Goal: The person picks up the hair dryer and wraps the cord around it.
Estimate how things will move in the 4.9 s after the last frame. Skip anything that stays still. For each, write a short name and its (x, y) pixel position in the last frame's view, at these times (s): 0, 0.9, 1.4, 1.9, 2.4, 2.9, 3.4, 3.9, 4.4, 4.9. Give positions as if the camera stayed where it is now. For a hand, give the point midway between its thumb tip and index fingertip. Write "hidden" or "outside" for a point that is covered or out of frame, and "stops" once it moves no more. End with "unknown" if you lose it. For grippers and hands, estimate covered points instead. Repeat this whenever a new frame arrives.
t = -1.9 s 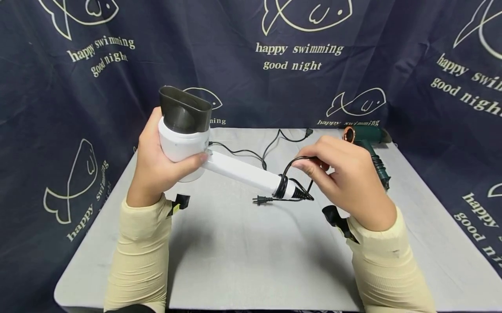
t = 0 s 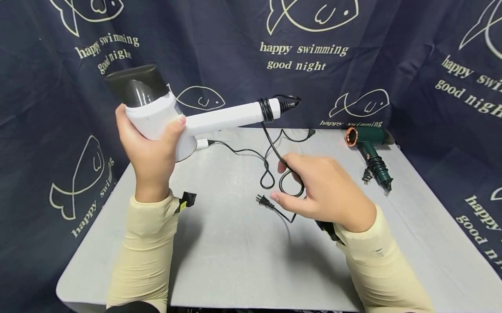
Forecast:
white hair dryer with black nozzle: (173, 122) (194, 133) (208, 141) (219, 154) (216, 158) (194, 146) (175, 129) (171, 124) (200, 137) (208, 146)
left hand: (167, 106) (194, 116) (207, 122) (220, 138) (217, 138) (194, 121) (169, 110) (167, 107) (200, 118) (210, 128)
right hand: (281, 184) (299, 173) (327, 167) (337, 148) (327, 134) (304, 141) (285, 163) (287, 180) (300, 166) (305, 161)

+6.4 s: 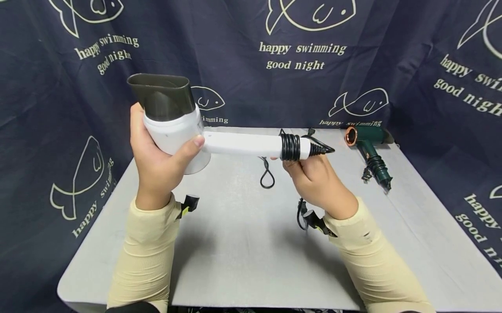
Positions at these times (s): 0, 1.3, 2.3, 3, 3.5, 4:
white hair dryer with black nozzle: (190, 136) (180, 127) (203, 139) (214, 155) (207, 155) (193, 144)
left hand: (188, 116) (177, 109) (201, 121) (215, 134) (207, 133) (191, 119)
right hand: (286, 158) (278, 188) (300, 163) (305, 152) (295, 157) (293, 164)

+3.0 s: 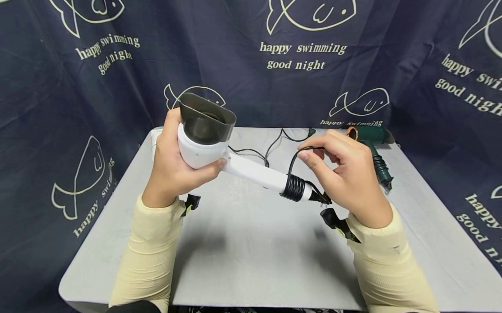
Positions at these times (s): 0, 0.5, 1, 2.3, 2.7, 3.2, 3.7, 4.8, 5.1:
white hair dryer with black nozzle: (215, 155) (208, 155) (194, 144) (170, 123) (184, 130) (206, 142) (213, 154) (198, 149) (195, 144)
left hand: (216, 134) (208, 133) (192, 120) (166, 106) (183, 110) (207, 125) (213, 135) (196, 127) (192, 122)
right hand: (305, 152) (296, 157) (294, 164) (273, 179) (289, 170) (302, 160) (303, 160) (279, 168) (279, 170)

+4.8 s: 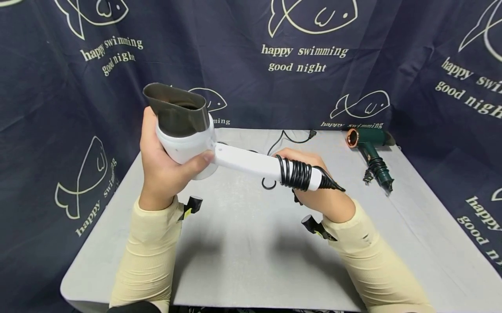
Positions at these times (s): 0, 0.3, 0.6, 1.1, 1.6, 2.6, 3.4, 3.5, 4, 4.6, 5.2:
white hair dryer with black nozzle: (202, 149) (199, 144) (196, 140) (189, 134) (182, 130) (213, 144) (222, 161) (223, 162) (215, 151) (236, 137) (333, 138)
left hand: (200, 127) (197, 122) (195, 117) (186, 114) (177, 110) (211, 124) (225, 142) (225, 143) (216, 131) (213, 122) (214, 123)
right hand: (282, 168) (281, 170) (281, 170) (275, 176) (271, 184) (299, 159) (288, 167) (287, 167) (274, 167) (281, 166) (345, 167)

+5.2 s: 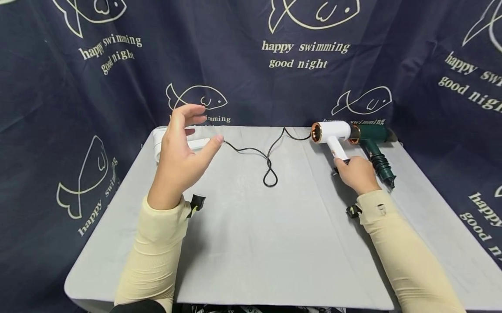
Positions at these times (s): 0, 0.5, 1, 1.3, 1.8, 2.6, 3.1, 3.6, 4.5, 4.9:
white hair dryer with black nozzle: (335, 136) (332, 140) (333, 140) (334, 140) (337, 141) (339, 140) (344, 143) stops
all-white hair dryer: (162, 143) (162, 143) (162, 143) (162, 143) (181, 145) (174, 148) (174, 124) (192, 106) (160, 91) (183, 110)
left hand: (215, 122) (216, 124) (217, 125) (220, 126) (182, 135) (169, 148) (178, 125) (201, 112) (177, 98) (190, 116)
right hand: (347, 165) (347, 164) (344, 164) (346, 162) (351, 158) (347, 154) (325, 156) (289, 141) (269, 192) (287, 198)

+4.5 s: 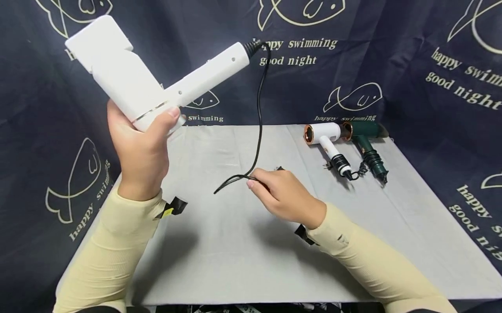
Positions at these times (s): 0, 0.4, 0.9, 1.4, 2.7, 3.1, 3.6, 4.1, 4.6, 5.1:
all-white hair dryer: (143, 90) (166, 107) (207, 144) (203, 153) (216, 153) (204, 152) (173, 125) (160, 123) (167, 128) (187, 151)
left hand: (160, 96) (177, 114) (210, 147) (208, 156) (216, 160) (205, 158) (184, 135) (172, 130) (175, 130) (190, 147)
right hand: (256, 188) (268, 192) (290, 130) (300, 115) (255, 163) (272, 143) (267, 169) (274, 191) (288, 180) (298, 152)

